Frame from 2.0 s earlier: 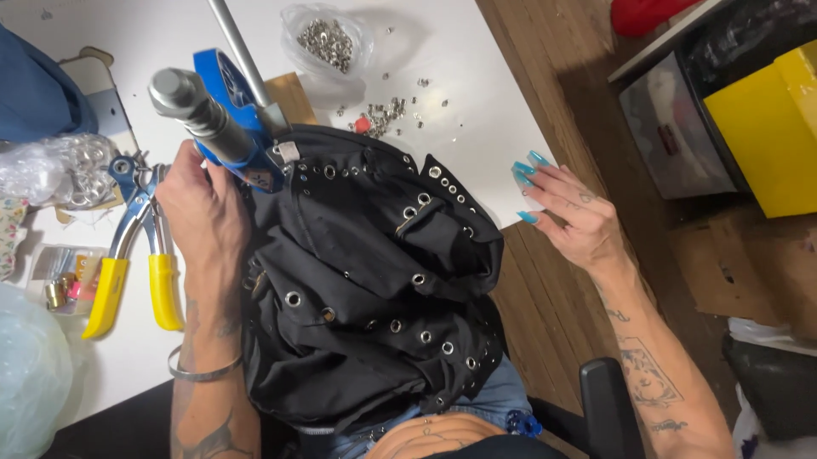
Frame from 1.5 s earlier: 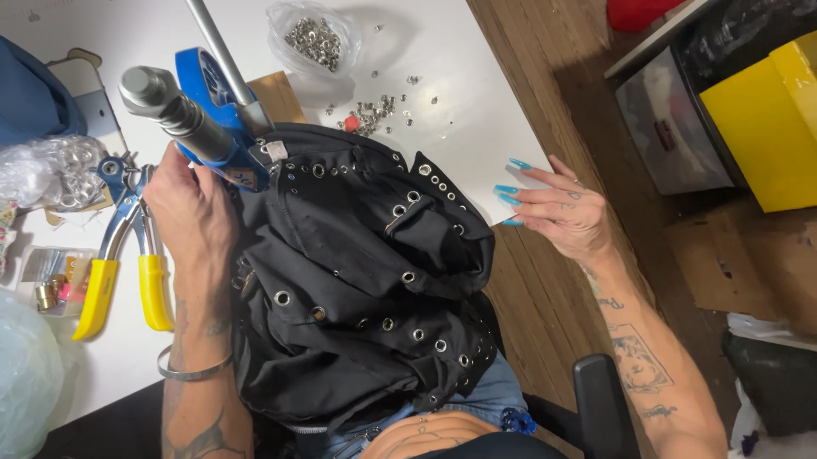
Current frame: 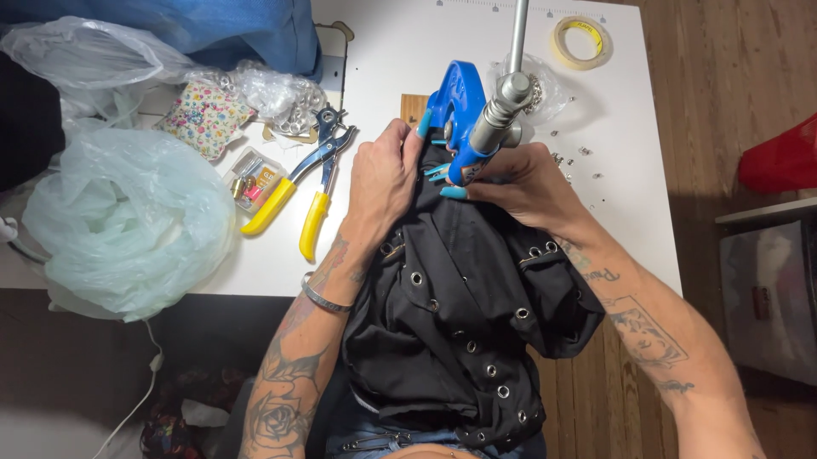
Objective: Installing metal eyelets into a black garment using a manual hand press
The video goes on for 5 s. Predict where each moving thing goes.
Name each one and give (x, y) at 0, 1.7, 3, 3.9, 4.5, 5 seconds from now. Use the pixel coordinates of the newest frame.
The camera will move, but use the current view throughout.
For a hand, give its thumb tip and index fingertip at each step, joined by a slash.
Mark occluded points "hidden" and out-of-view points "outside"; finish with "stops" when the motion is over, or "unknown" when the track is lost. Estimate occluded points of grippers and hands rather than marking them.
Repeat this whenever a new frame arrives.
black garment with eyelets: (457, 300) (455, 296) (468, 303) (498, 373) stops
metal lever of the hand press: (518, 38) (587, 69) (520, 43) stops
left hand: (422, 125)/(412, 149) (416, 128)/(411, 149) (423, 112)/(418, 140) (413, 316)/(407, 342) (424, 329)/(406, 360) (432, 337)/(402, 364)
right hand: (452, 193)/(456, 184) outside (503, 201)/(517, 182) (593, 227)/(603, 247) (565, 184)/(578, 180) (554, 196)/(567, 183)

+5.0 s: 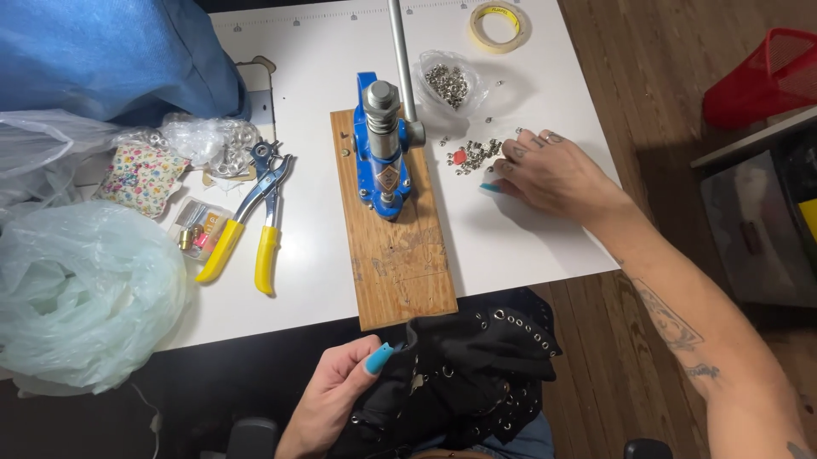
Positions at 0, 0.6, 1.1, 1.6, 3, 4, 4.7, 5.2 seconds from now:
black garment with eyelets: (449, 376) (439, 390) (442, 408) (422, 325) (412, 289) (430, 288) (433, 278) (436, 279)
left hand: (384, 351)/(360, 384) (380, 363)/(360, 399) (396, 374)/(376, 406) (323, 229)/(333, 254) (319, 120)/(311, 144) (330, 133)/(318, 142) (342, 125)/(328, 144) (329, 130)/(325, 141)
right hand: (494, 185)/(506, 169) (387, 194)/(385, 181) (424, 273)/(415, 250) (466, 208)/(452, 220) (417, 90)/(433, 112) (496, 166)/(511, 129) (576, 252)/(573, 230) (588, 281)/(587, 265)

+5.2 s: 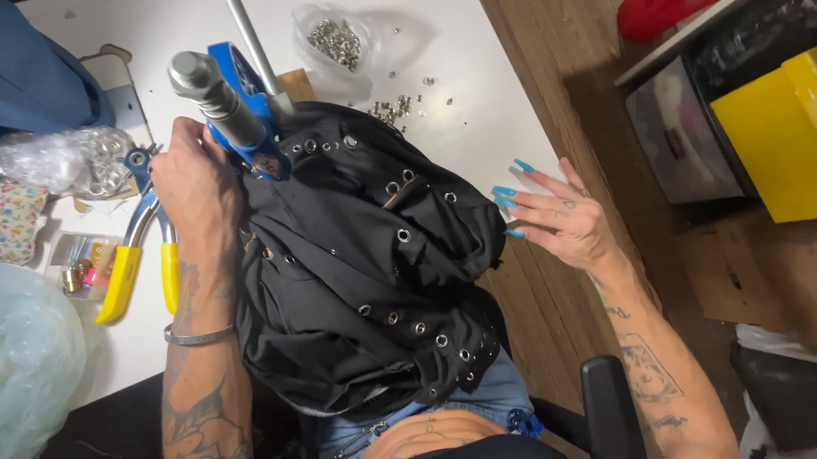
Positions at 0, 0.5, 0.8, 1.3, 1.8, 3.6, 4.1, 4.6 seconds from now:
black garment with eyelets: (368, 261) (369, 269) (348, 279) (331, 279) (320, 287) (347, 279) (344, 277) (349, 284)
metal lever of the hand press: (254, 46) (254, 46) (254, 46) (254, 46) (254, 46) hidden (165, 224) (87, 100)
right hand: (514, 231)/(511, 215) (512, 203)/(516, 200) (302, 189)/(305, 182) (268, 194)/(267, 185) (252, 208)/(260, 194) unknown

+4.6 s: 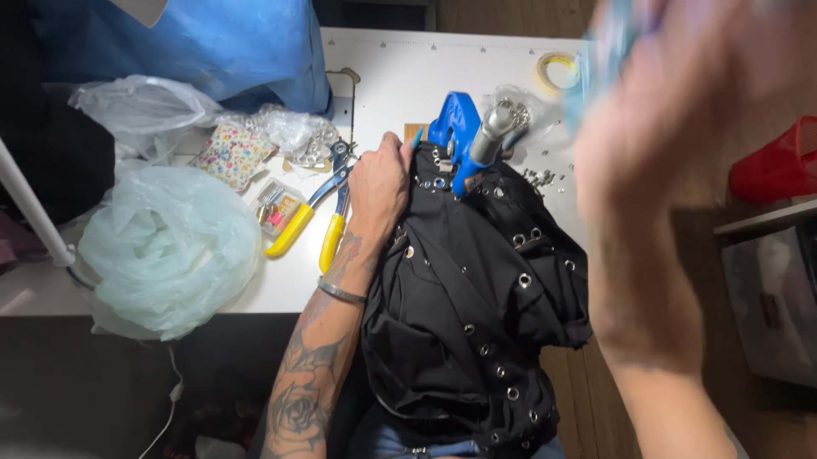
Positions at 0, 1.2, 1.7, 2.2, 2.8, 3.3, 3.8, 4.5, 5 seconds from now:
black garment with eyelets: (466, 296) (471, 292) (541, 387) (521, 375) (510, 384) (499, 379) (503, 393) (482, 303) (482, 279)
metal lever of the hand press: (543, 102) (503, 68) stops
left hand: (407, 138)/(394, 154) (402, 131)/(403, 153) (490, 349)/(470, 370) (520, 371)/(495, 390) (514, 374)/(489, 394) (506, 377)/(478, 397) (499, 365)/(489, 382) (406, 195)/(407, 211) (428, 126)/(428, 153)
right hand: (687, 85)/(638, 74) (494, 167)/(490, 164) (614, 297)/(587, 300) (589, 183)/(610, 185) (480, 202)/(491, 190) (453, 199)/(456, 185) (558, 352)/(503, 335) (521, 191)/(510, 201) (537, 124)/(527, 137)

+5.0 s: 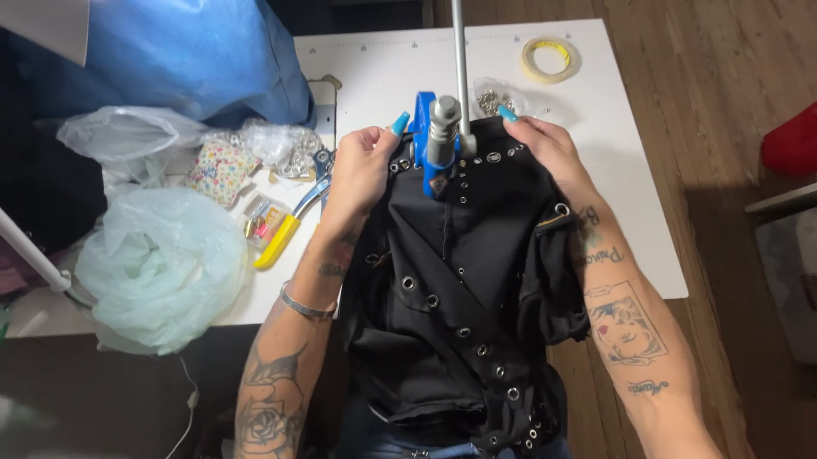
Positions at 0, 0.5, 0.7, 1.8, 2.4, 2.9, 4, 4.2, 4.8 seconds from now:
black garment with eyelets: (460, 283) (452, 286) (451, 285) (468, 290) (464, 297) (469, 290) (466, 298) stops
left hand: (397, 131)/(400, 158) (396, 128)/(393, 153) (396, 131)/(393, 154) (406, 143)/(398, 149) (404, 151)/(395, 147) (417, 146)/(403, 147) (404, 154)/(398, 153) (407, 151)/(399, 153) (408, 147)/(403, 150)
right hand: (503, 122)/(497, 135) (484, 119)/(483, 132) (482, 131)/(490, 136) (534, 245)/(546, 204) (530, 212)/(526, 179) (477, 202)/(489, 144) (567, 219)/(571, 187) (569, 218)/(572, 186) (585, 213)/(602, 196)

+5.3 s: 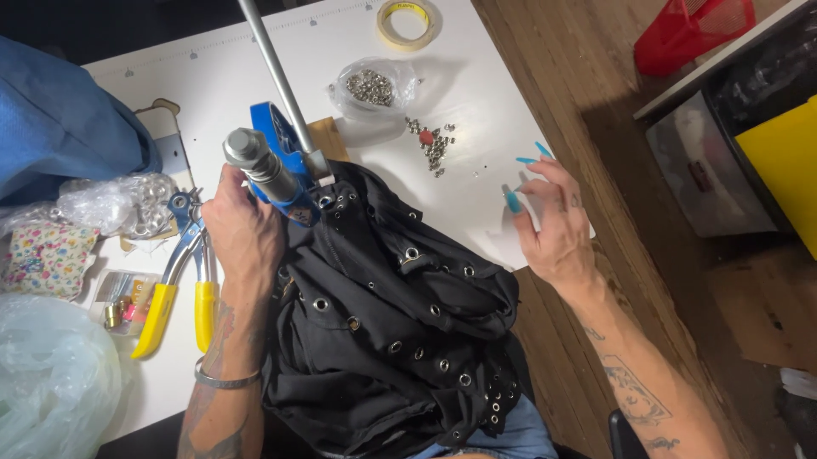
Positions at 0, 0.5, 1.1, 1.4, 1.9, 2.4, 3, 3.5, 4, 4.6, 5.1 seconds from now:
black garment with eyelets: (386, 316) (384, 318) (393, 319) (393, 317) (383, 324) (357, 337) (343, 340) stops
left hand: (265, 174)/(258, 181) (265, 172)/(258, 179) (260, 173)/(257, 200) (263, 171)/(254, 202) (258, 173)/(258, 182) (258, 170)/(253, 189) stops
right hand: (512, 201)/(517, 190) (506, 234)/(498, 206) (534, 247)/(530, 214) (535, 263)/(533, 252) (487, 256)/(483, 252) (304, 225)/(306, 222) (292, 240)/(287, 230) (318, 232)/(309, 227) (295, 237)/(288, 226) (297, 236)/(295, 226) (299, 244)/(295, 228)

